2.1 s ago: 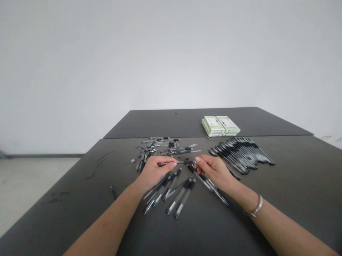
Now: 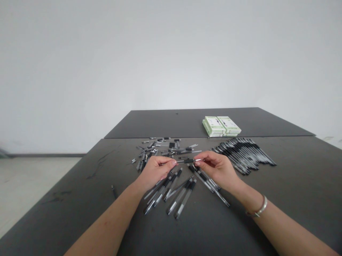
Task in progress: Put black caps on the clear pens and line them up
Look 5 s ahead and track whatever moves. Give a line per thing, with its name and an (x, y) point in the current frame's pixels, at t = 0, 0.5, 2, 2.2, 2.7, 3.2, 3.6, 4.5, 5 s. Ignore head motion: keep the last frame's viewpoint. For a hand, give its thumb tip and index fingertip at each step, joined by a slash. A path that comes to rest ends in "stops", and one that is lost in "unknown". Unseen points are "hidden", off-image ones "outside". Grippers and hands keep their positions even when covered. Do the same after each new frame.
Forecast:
clear pen with black grip: (180, 162) (180, 162) (180, 162) (181, 162) (180, 162) (180, 162) (180, 163) (180, 162) (173, 154)
small silver pen tip: (197, 161) (196, 161) (196, 161) (197, 162) (196, 161) (196, 161) (196, 163) (196, 162) (187, 151)
left hand: (177, 161)/(179, 167) (178, 162)/(178, 168) (176, 162)/(178, 166) (177, 163)/(179, 166) (177, 163)/(178, 165) (177, 163)/(178, 165) (177, 164)/(179, 167) (177, 164)/(179, 166) (171, 155)/(172, 157)
right hand: (196, 163)/(195, 160) (196, 162)/(194, 161) (196, 161)/(195, 161) (196, 159)/(197, 170) (196, 161)/(196, 167) (196, 162)/(196, 166) (196, 162)/(200, 173) (194, 162)/(196, 170) (193, 156)/(189, 154)

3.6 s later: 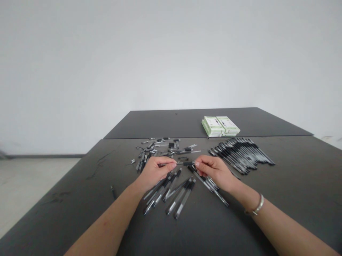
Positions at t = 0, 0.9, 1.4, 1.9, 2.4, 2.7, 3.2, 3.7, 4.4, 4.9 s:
clear pen with black grip: (180, 164) (179, 162) (172, 154) (171, 154) (172, 155) (175, 157) (178, 160) (180, 163) (181, 163) (184, 162)
small silver pen tip: (196, 164) (195, 162) (186, 151) (187, 151) (187, 151) (191, 155) (193, 159) hidden hidden hidden
pen cap with black clip: hidden hidden (183, 159) (183, 159) (193, 157) (200, 159) (203, 159) (200, 162) (199, 162) (199, 155)
left hand: (177, 165)/(178, 167) (177, 164)/(178, 166) (171, 156)/(172, 158) (171, 155)/(172, 157) (170, 156)/(171, 157) (172, 159)/(174, 160) (173, 161)/(175, 162) (177, 164)/(178, 167) (179, 164)/(179, 168) (182, 166)/(183, 171)
right hand: (195, 163)/(199, 173) (193, 162)/(196, 170) (193, 156)/(188, 155) (184, 159)/(183, 160) (190, 159)/(191, 156) (197, 162)/(196, 157) (199, 162)/(197, 157) (195, 166)/(193, 162) (194, 166)/(193, 162) (198, 158)/(194, 156)

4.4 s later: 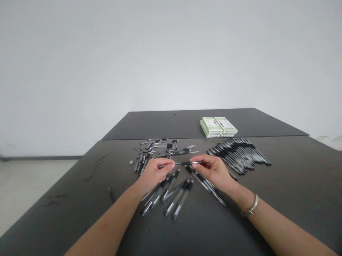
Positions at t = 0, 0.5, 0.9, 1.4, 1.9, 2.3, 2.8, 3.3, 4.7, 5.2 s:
clear pen with black grip: (179, 164) (182, 163) (215, 158) (217, 165) hidden hidden hidden hidden hidden hidden
pen cap with black clip: (197, 163) (197, 156) (219, 141) (207, 156) hidden hidden hidden hidden hidden hidden
clear pen with black grip: (198, 179) (198, 179) (198, 179) (198, 179) (198, 179) (198, 179) (198, 179) (195, 173) (170, 152) (172, 154)
left hand: (177, 165)/(177, 169) (180, 167)/(181, 172) (174, 163)/(176, 164) (170, 159)/(172, 160) (170, 159)/(172, 160) (170, 159)/(172, 160) (169, 158)/(172, 159) (174, 163)/(177, 162) (166, 154)/(170, 159) (168, 155)/(170, 160)
right hand: (192, 166)/(190, 163) (195, 159)/(191, 156) (215, 142)/(212, 145) (211, 159)/(213, 160) (214, 157)/(217, 159) (204, 160)/(205, 163) (195, 176)/(196, 176) (192, 165)/(195, 172) (195, 153)/(194, 155) (194, 154)/(192, 155)

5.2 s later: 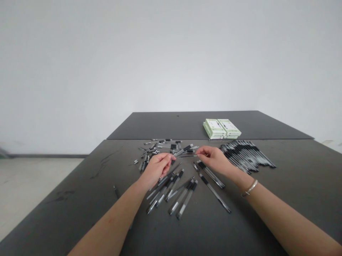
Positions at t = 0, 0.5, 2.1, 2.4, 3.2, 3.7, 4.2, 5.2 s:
clear pen with black grip: (178, 154) (179, 155) hidden (178, 161) (182, 164) (179, 159) (178, 159) (165, 149)
thin ink refill: (191, 156) (202, 164) (202, 163) (203, 162) (202, 166) (200, 159) (194, 158) hidden
right hand: (198, 155)/(197, 156) (206, 149)/(203, 154) (203, 164)/(195, 165) (204, 164)/(196, 165) (201, 167)/(193, 160) (207, 161)/(203, 152) (206, 161)/(197, 150) (187, 155)/(181, 155)

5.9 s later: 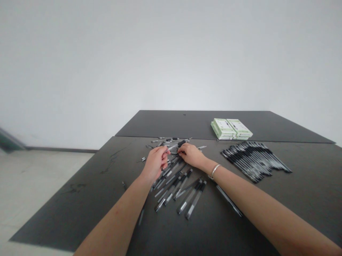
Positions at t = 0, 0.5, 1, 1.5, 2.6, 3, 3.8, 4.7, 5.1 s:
clear pen with black grip: (173, 147) (174, 147) (179, 152) (183, 154) (188, 158) (189, 159) stops
small silver pen tip: hidden (180, 153) (194, 159) (204, 161) (210, 159) (208, 160) (208, 160) (207, 160) (207, 163)
left hand: (170, 146)/(169, 153) (171, 147)/(170, 153) (175, 150)/(174, 157) (179, 152)/(177, 159) (182, 154)/(179, 163) (183, 156)/(181, 165) (185, 156)/(183, 164) stops
right hand: (180, 154)/(178, 154) (183, 154)/(180, 155) (201, 161)/(192, 160) (205, 159)/(203, 163) (209, 161)/(207, 157) (209, 162)/(205, 159) (211, 159)/(207, 164) (207, 163)/(205, 161) (209, 160)/(208, 171)

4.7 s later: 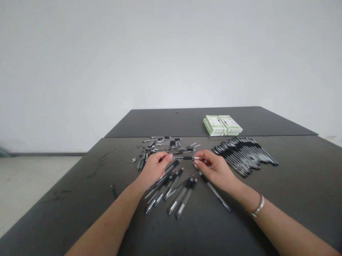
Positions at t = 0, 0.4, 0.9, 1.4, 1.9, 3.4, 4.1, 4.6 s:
clear pen with black grip: (178, 158) (179, 160) (179, 160) (178, 160) (175, 154) (172, 150) (171, 150) (165, 146)
small silver pen tip: (196, 158) (196, 160) (196, 161) (195, 163) (192, 153) (189, 147) (188, 146) (181, 139)
clear pen with black grip: hidden hidden (155, 195) (155, 195) (155, 195) (156, 189) (159, 188) (159, 182)
left hand: (172, 155)/(172, 163) (174, 156)/(172, 163) (173, 157)/(172, 164) (172, 158)/(172, 163) (169, 152)/(169, 158) (166, 148)/(166, 155) (165, 148)/(164, 155) (161, 145)/(162, 152)
right hand: (195, 161)/(194, 159) (197, 158)/(197, 169) (195, 162)/(195, 167) (194, 163)/(195, 170) (191, 162)/(191, 165) (174, 175)/(170, 175) (186, 173)/(178, 174) (186, 175)/(182, 174)

